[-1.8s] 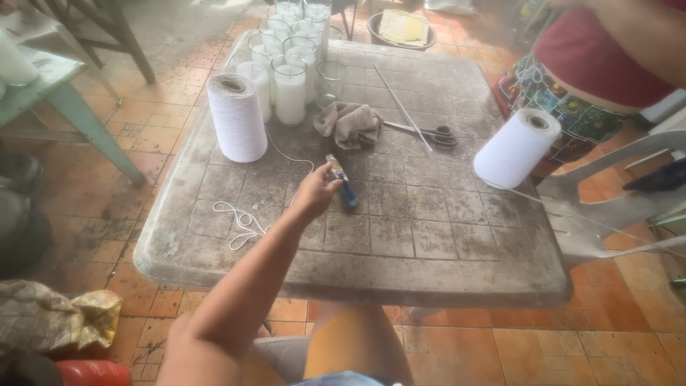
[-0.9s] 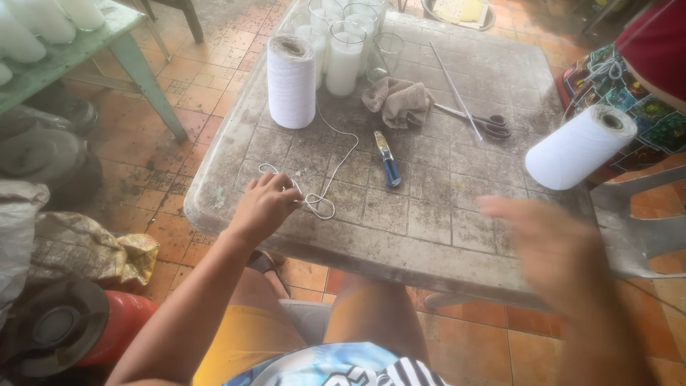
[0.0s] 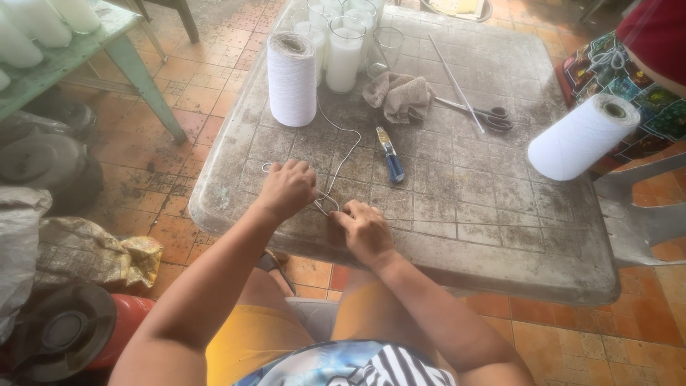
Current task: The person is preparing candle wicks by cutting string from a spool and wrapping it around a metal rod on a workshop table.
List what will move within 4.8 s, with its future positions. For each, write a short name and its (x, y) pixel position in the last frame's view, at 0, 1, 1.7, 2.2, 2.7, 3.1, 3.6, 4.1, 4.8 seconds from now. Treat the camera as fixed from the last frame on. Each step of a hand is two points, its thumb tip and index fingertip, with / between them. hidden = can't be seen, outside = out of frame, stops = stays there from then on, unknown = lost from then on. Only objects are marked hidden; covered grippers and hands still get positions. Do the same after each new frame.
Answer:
thin metal rod: (434, 268) (472, 248) (474, 240) (461, 244) (467, 245) (462, 247) (460, 259) stops
white wick string: (324, 199) (322, 197) (317, 200) (311, 204) (319, 201) stops
left hand: (315, 189)/(309, 187) (339, 212)/(338, 213) (346, 222)/(347, 220) (347, 230)/(349, 221) (327, 215)/(331, 213) (336, 221)/(340, 217) (345, 228)/(346, 226) (348, 231)/(349, 228) (341, 229)/(344, 228)
right hand: (343, 219)/(335, 218) (402, 218)/(391, 217) (390, 225)/(378, 219) (356, 225)/(352, 224) (377, 219)/(367, 215) (365, 232)/(351, 230) (360, 237)/(348, 234) (364, 237)/(343, 220) (351, 236)/(338, 224)

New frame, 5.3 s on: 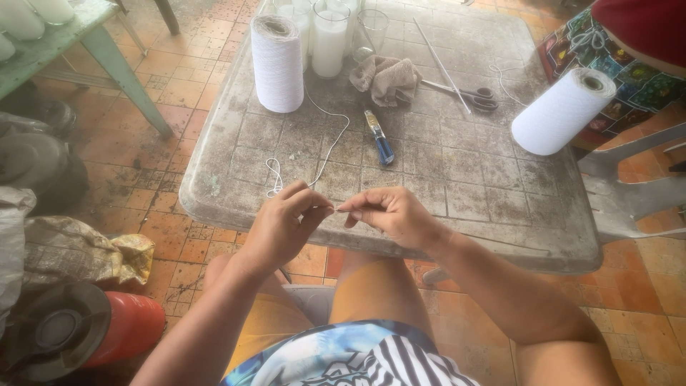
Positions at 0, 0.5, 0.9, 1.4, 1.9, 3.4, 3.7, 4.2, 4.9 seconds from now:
thin metal rod: (450, 231) (448, 219) (448, 216) (448, 208) (448, 209) (447, 204) (455, 205) (448, 202) (438, 184)
white wick string: (309, 188) (309, 188) (316, 181) (321, 177) (322, 175) (326, 168) (298, 195) (317, 181) (323, 161)
left hand: (327, 206)/(328, 208) (326, 211)/(332, 211) (330, 199)/(334, 203) (327, 191)/(334, 197) (325, 190)/(330, 197) (330, 181)/(332, 187) (352, 231)/(353, 228) (341, 206)/(347, 205) (327, 165)/(333, 175)
right hand: (354, 212)/(339, 208) (357, 202)/(340, 201) (359, 205)/(341, 212) (360, 203)/(340, 206) (359, 205)/(341, 210) (360, 204)/(345, 208) (361, 199)/(352, 206) (359, 201)/(344, 205) (355, 196)/(344, 200)

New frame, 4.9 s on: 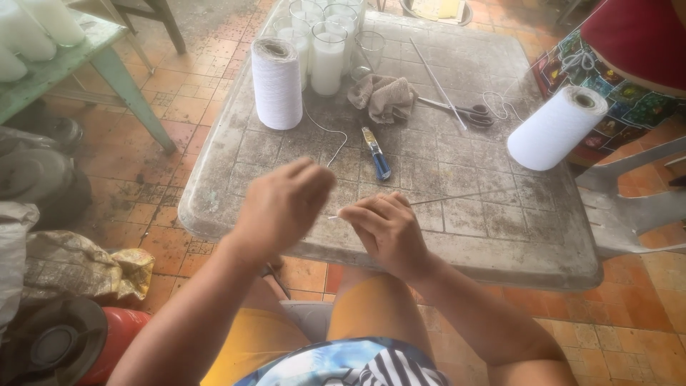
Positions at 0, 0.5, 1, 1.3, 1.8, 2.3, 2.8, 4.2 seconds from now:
white wick string: (319, 178) (319, 187) (318, 185) (311, 199) (324, 178) (325, 180) (327, 175) (327, 175)
left hand: (323, 182)/(329, 191) (317, 186)/(320, 190) (317, 188)/(324, 193) (342, 228)/(347, 231) (338, 206)/(342, 206) (331, 190)/(332, 197) (330, 181)/(334, 187) (329, 190)/(333, 195)
right hand: (350, 212)/(340, 216) (347, 222)/(337, 226) (350, 219)/(338, 224) (350, 212)/(345, 217) (358, 210)/(346, 214) (357, 213)/(349, 216) (359, 207)/(350, 212) (362, 212)/(354, 217)

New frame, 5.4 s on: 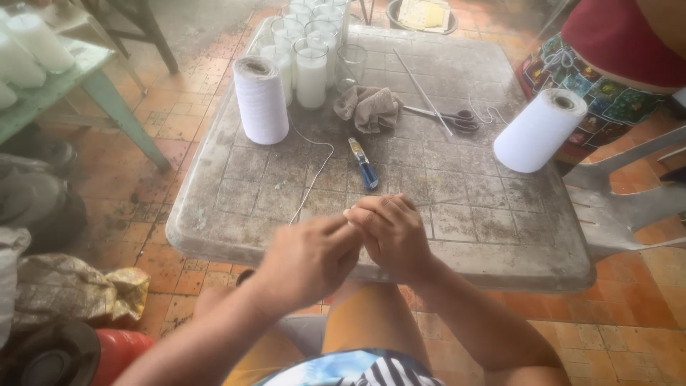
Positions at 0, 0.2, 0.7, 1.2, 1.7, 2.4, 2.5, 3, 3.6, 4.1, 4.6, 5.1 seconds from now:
white wick string: (302, 204) (315, 182) (330, 200) (304, 198) (301, 201) (315, 219) (331, 200) (332, 212) (300, 221) (302, 218) (306, 213) (305, 209)
left hand: (348, 240)/(352, 238) (327, 189)/(331, 194) (327, 211)/(333, 208) (334, 228)/(336, 229) (340, 234)/(342, 235) (329, 196)/(334, 201) (320, 198)/(328, 200) (331, 213)/(343, 209) (359, 256)/(362, 256) (355, 253)/(357, 255) (355, 241)/(355, 247) (359, 237)/(359, 240)

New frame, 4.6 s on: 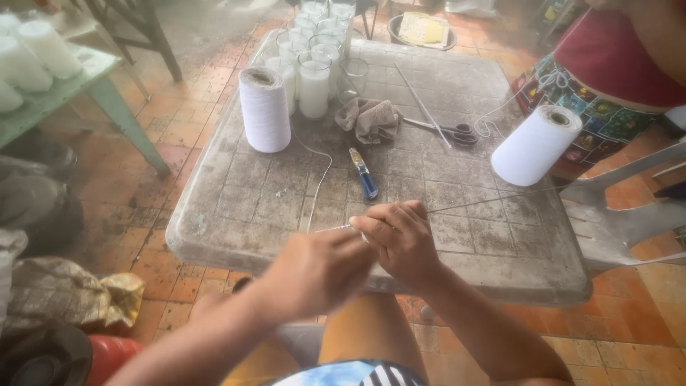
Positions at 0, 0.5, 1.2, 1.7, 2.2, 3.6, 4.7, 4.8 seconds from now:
thin metal rod: (430, 212) (429, 209) (450, 200) (474, 196) (421, 216) (229, 302) (272, 316) (271, 318)
white wick string: (311, 221) (309, 217) (335, 233) (268, 222) (217, 254) stops
left hand: (358, 250)/(358, 255) (362, 246)/(362, 249) (355, 251)/(357, 256) (227, 199)/(228, 188) (359, 267)/(366, 274) (320, 249)/(317, 238) (327, 270)/(322, 261) (329, 270)/(322, 262)
right hand: (365, 219)/(357, 222) (362, 219)/(356, 222) (378, 207)/(371, 205) (423, 202)/(415, 206) (367, 260)/(364, 270) (347, 224)/(342, 226) (356, 238)/(351, 237) (356, 240)/(351, 239)

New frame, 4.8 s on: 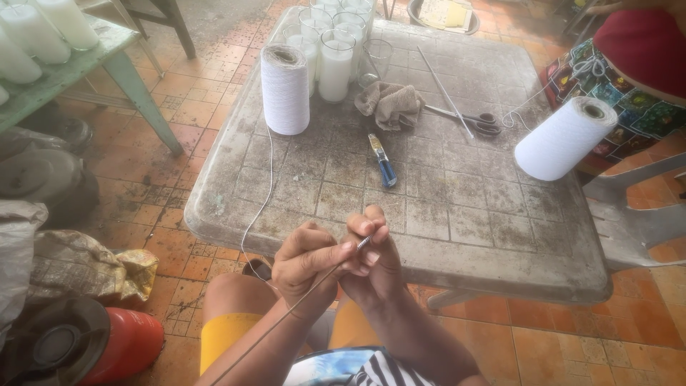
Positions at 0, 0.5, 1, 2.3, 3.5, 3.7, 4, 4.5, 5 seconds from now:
thin metal rod: (297, 303) (283, 297) (280, 290) (287, 301) (292, 300) (297, 296) (290, 300) stops
left hand: (355, 259)/(349, 250) (349, 257)/(347, 243) (352, 258)/(351, 243) (357, 259)/(358, 244) stops
right hand: (383, 230)/(379, 229) (383, 236)/(367, 204) (390, 234)/(372, 209) (395, 228)/(384, 225) (402, 226)/(388, 226) (396, 226)/(389, 211) (402, 220)/(389, 221) stops

